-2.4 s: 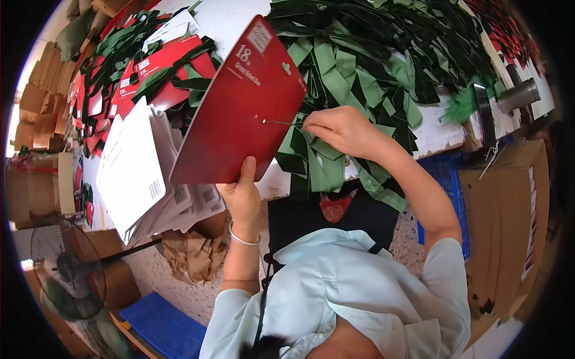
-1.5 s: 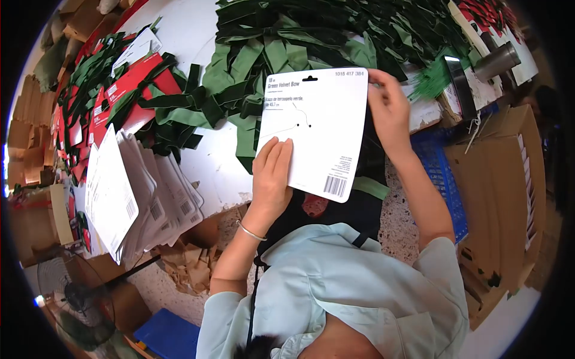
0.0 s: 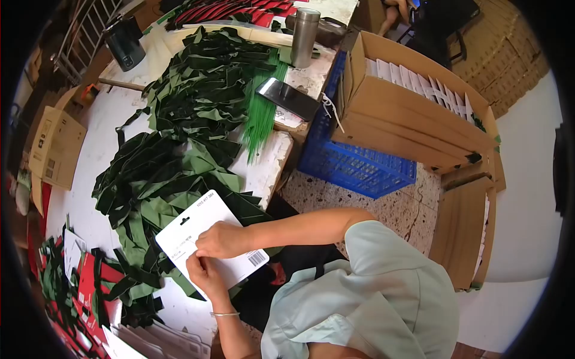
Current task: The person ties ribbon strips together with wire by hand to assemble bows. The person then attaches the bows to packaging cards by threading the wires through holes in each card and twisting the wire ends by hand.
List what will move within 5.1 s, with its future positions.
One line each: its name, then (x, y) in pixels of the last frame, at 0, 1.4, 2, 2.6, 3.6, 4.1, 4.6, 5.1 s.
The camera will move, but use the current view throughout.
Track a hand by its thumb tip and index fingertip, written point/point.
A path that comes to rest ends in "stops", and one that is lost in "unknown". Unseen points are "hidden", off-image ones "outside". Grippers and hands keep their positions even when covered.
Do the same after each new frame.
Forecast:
red and white packaging card: (212, 242) (197, 256) (199, 252) (193, 265) (186, 271) (187, 279) (188, 281) (191, 270)
left hand: (203, 254)/(201, 254) (214, 258)/(211, 257) (211, 259)/(205, 257) (206, 262)/(182, 255) (207, 263)/(178, 257) (206, 262)/(180, 256) stops
right hand: (201, 255)/(209, 249) (198, 249)/(197, 246) (214, 250)/(208, 249) (206, 251)/(208, 252) (207, 253)/(200, 248) (207, 252)/(214, 245) (220, 251)/(212, 247) (194, 253)/(201, 246)

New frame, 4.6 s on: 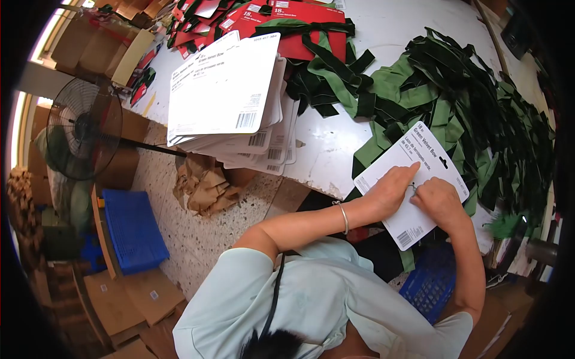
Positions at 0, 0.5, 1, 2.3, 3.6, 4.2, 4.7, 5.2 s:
red and white packaging card: (411, 185) (417, 187) (428, 168) (314, 41) (279, 19) stops
green velvet bow: hidden hidden hidden (330, 45) (300, 54) (305, 45) stops
pile of green velvet bows: (422, 99) (422, 99) (422, 99) (422, 99) (422, 99) (419, 130) (424, 134) (400, 145)
thin green wire tie: (414, 187) (415, 173) (438, 145) hidden hidden hidden hidden hidden
left hand: (404, 189)/(415, 162) (403, 186)/(415, 162) (394, 166)/(410, 145) (351, 84)/(357, 81) (316, 97)/(327, 95) (412, 187)/(421, 170) (443, 98)/(447, 62) (421, 118)/(420, 95)
right hand: (417, 203)/(424, 196) (416, 174)/(423, 182) (469, 161)/(477, 155) (331, 43)/(347, 37) (386, 125)/(387, 119) (459, 122)/(468, 112) (476, 83)/(487, 72) (450, 100)/(453, 81)

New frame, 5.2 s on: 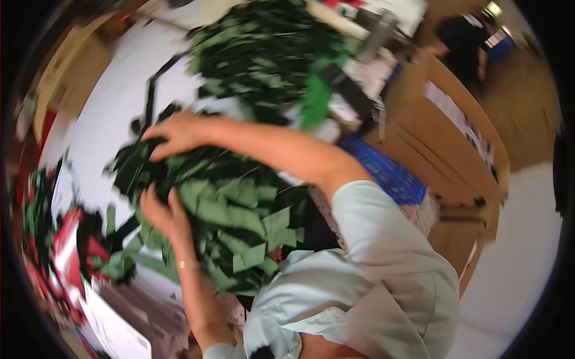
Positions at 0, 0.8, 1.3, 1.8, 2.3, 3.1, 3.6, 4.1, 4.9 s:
green velvet bow: hidden hidden (177, 202) (164, 193) (159, 196) (185, 196) (199, 192) (198, 191) (172, 202)
pile of green velvet bows: (202, 197) (222, 208) (226, 224) stops
thin green wire tie: hidden hidden hidden hidden hidden hidden hidden (307, 153) (162, 190)
left hand: (171, 191)/(150, 184) (173, 229)/(163, 224) (157, 206)/(150, 202) (135, 183)/(135, 179) (142, 188)/(143, 186) (170, 186)/(165, 176) (171, 185)/(166, 179) (171, 184)/(165, 179) (165, 198)/(154, 189)
right hand: (156, 162)/(147, 139) (200, 230)/(179, 209) (196, 169)/(194, 163) (175, 140)/(177, 131) (164, 181)/(160, 171) (173, 185)/(173, 179) (319, 155)/(313, 148) (312, 170)/(309, 168) (173, 186)/(167, 183)

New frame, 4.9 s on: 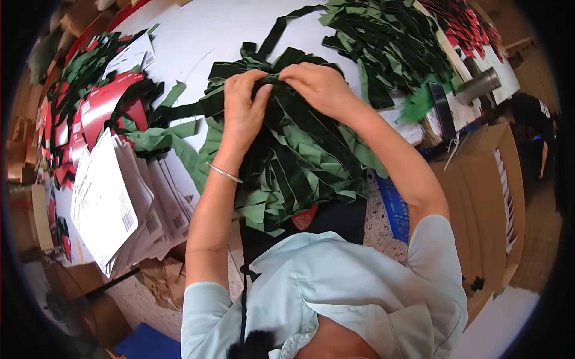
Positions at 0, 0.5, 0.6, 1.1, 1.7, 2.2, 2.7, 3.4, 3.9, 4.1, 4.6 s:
green velvet bow: (274, 94) (278, 96) (278, 95) (279, 94) (278, 96) (280, 96) (276, 93) (271, 104) (278, 103) (285, 105) (275, 94)
left hand: (269, 88)/(265, 74) (273, 93)/(267, 79) (273, 93)/(268, 79) (273, 93)/(270, 79) (274, 95)/(270, 81) (277, 93)/(272, 78) (262, 92)/(258, 83) (209, 68)/(205, 65) (235, 71)/(247, 69) (266, 82)/(274, 83) (260, 75)/(267, 77)
right hand: (288, 81)/(283, 75) (293, 83)/(292, 79) (295, 82)/(294, 79) (292, 81)/(293, 80) (288, 82)/(289, 82) (289, 79)/(288, 78) (288, 82)/(292, 80) (295, 89)/(293, 84) (296, 89)/(295, 85) (302, 91)/(303, 88) (290, 76)/(289, 68)

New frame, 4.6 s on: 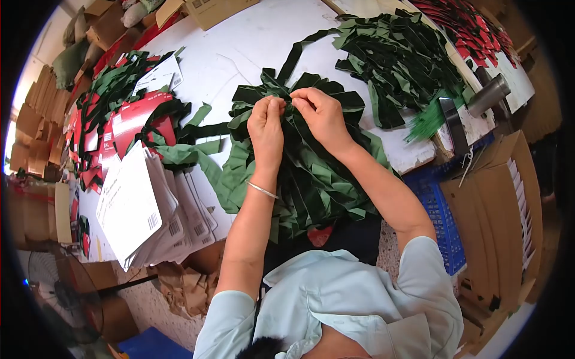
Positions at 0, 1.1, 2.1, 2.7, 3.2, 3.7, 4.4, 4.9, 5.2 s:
red and white packaging card: (128, 203) (128, 203) (128, 203) (128, 203) (131, 201) (163, 145) (190, 159) (140, 180) (93, 208)
green velvet bow: (287, 117) (296, 126) (298, 119) (294, 116) (280, 134) (284, 134) (269, 138) (278, 134) (275, 131)
thin green wire tie: (287, 97) (263, 75) (291, 49) (296, 51) (302, 54) (275, 91) (248, 90) (256, 102) (251, 84)
left hand: (274, 100)/(281, 101) (291, 101)/(295, 96) (301, 103)/(304, 96) (302, 107)/(303, 104) (157, 230)/(147, 221) (146, 221)/(135, 216) (179, 215)/(176, 205) (143, 254)/(127, 251) (101, 262)/(125, 286)
right hand: (299, 100)/(299, 93) (297, 98)/(294, 90) (291, 69)/(287, 71) (283, 66)/(279, 70) (296, 75)/(289, 76) (289, 93)/(281, 91) (266, 105)/(262, 108) (270, 108)/(267, 111) (269, 100)/(265, 103)

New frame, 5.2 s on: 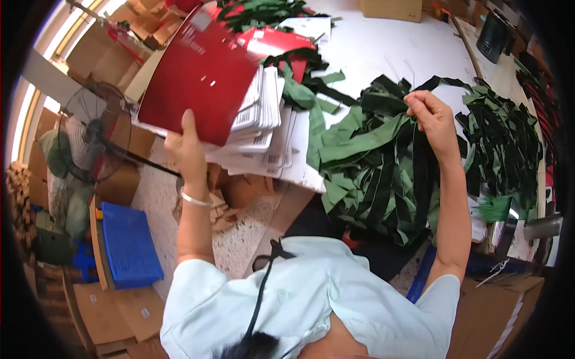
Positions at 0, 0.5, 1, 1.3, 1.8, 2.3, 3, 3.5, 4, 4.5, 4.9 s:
red and white packaging card: (198, 79) (191, 83) (285, 44) (351, 44) (354, 47) (357, 47) (423, 123) (418, 123) stops
thin green wire tie: (404, 79) (413, 79) (393, 92) (390, 77) (385, 76) (385, 77) (416, 108) (404, 85) (415, 85) stops
left hand: (182, 115)/(183, 149) (186, 108)/(182, 117) (270, 82)/(277, 83) (338, 83)/(344, 82) (341, 90)/(345, 88) (348, 88)/(351, 89) (395, 146)/(416, 135) (400, 156)/(416, 142) (396, 164)/(413, 148) stops
right hand: (411, 99)/(405, 99) (418, 100)/(411, 100) (406, 103)/(402, 103) (407, 102)/(403, 102) (402, 95)/(396, 95) (402, 96)/(400, 94) (446, 122)/(459, 110) (409, 110)/(414, 113) (416, 114)/(418, 118) stops

